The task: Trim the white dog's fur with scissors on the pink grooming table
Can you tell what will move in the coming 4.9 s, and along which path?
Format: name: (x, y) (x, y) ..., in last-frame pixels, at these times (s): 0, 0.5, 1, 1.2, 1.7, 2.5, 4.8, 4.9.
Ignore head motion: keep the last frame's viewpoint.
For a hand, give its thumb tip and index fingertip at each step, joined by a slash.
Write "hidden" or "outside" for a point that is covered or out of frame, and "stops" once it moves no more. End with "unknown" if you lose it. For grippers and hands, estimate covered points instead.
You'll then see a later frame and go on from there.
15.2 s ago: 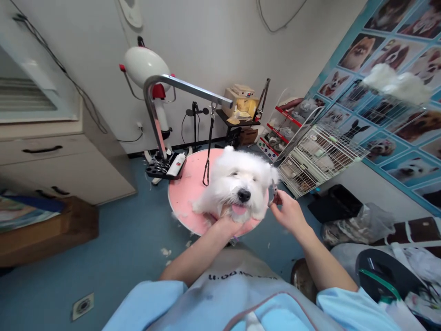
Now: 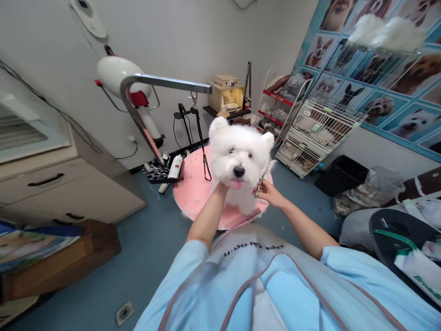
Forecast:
metal grooming scissors: (261, 182) (264, 174) (262, 200) (262, 209) (263, 209) hidden hidden hidden
fluffy white dog: hidden hidden (242, 164) (249, 167) (249, 167) (249, 167) (231, 182) (229, 183)
purple metal comb: (245, 222) (245, 222) (245, 222) (255, 214) (257, 215) hidden hidden hidden
right hand: (255, 195)/(258, 186) (258, 185)/(258, 177) (258, 210)/(256, 203) (263, 223)/(260, 210) (274, 217)/(266, 212) (250, 225)/(245, 221) (234, 217)/(228, 215) (234, 219)/(229, 217)

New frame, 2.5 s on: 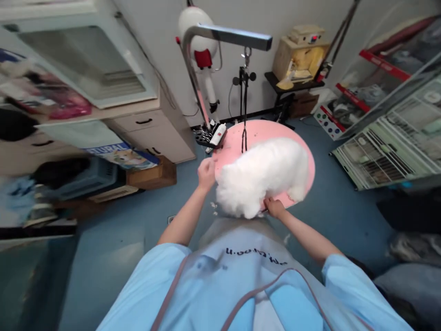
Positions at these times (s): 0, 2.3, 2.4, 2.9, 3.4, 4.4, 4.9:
metal grooming scissors: hidden hidden hidden (259, 200) (255, 192) (247, 185) (240, 185)
fluffy white dog: (260, 175) (261, 167) (260, 167) (255, 171) (256, 171) (254, 168) (251, 167)
left hand: (220, 163)/(223, 162) (237, 184)/(239, 176) (234, 181)/(238, 177) (240, 172)/(238, 176) (243, 170)/(239, 175) (237, 169)/(234, 173) (237, 167)/(235, 170)
right hand: (269, 212)/(266, 206) (256, 198)/(252, 194) (255, 200)/(252, 196) (249, 207)/(248, 207) (248, 204)/(249, 201) (248, 200)/(247, 196) (233, 202)/(237, 198)

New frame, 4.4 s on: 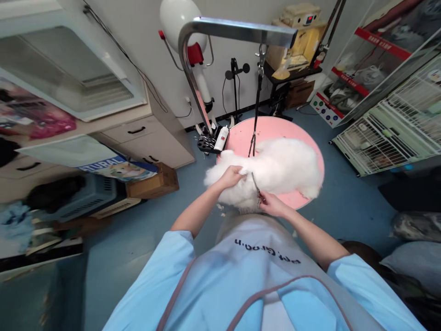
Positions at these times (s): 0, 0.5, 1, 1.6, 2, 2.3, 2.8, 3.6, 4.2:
metal grooming scissors: (257, 189) (250, 190) (252, 199) (268, 193) (264, 187) (263, 185) (253, 185) (250, 188) (246, 196)
left hand: (246, 175)/(244, 179) (246, 174)/(244, 176) (249, 176)/(246, 178) (253, 180)/(251, 181) (241, 176)/(240, 180) (242, 174)/(241, 178) (241, 175)/(240, 179) (240, 175)/(239, 178) (237, 172)/(236, 175)
right hand: (261, 205)/(259, 201) (245, 208)/(248, 204) (242, 213)/(246, 208) (273, 214)/(269, 205) (271, 203)/(269, 200) (270, 199)/(267, 197) (261, 203)/(261, 198) (253, 207)/(252, 202) (243, 209)/(246, 203)

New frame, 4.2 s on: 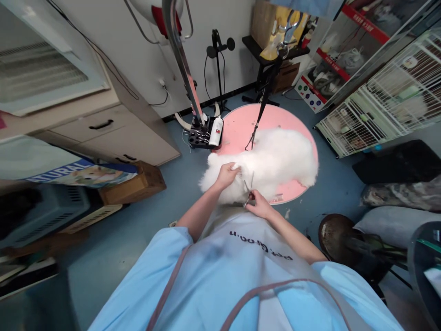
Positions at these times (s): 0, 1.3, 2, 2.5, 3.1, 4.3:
metal grooming scissors: (249, 190) (254, 185) (255, 182) stops
right hand: (248, 204)/(250, 198) (257, 202)/(257, 196) (259, 200)/(257, 193) stops

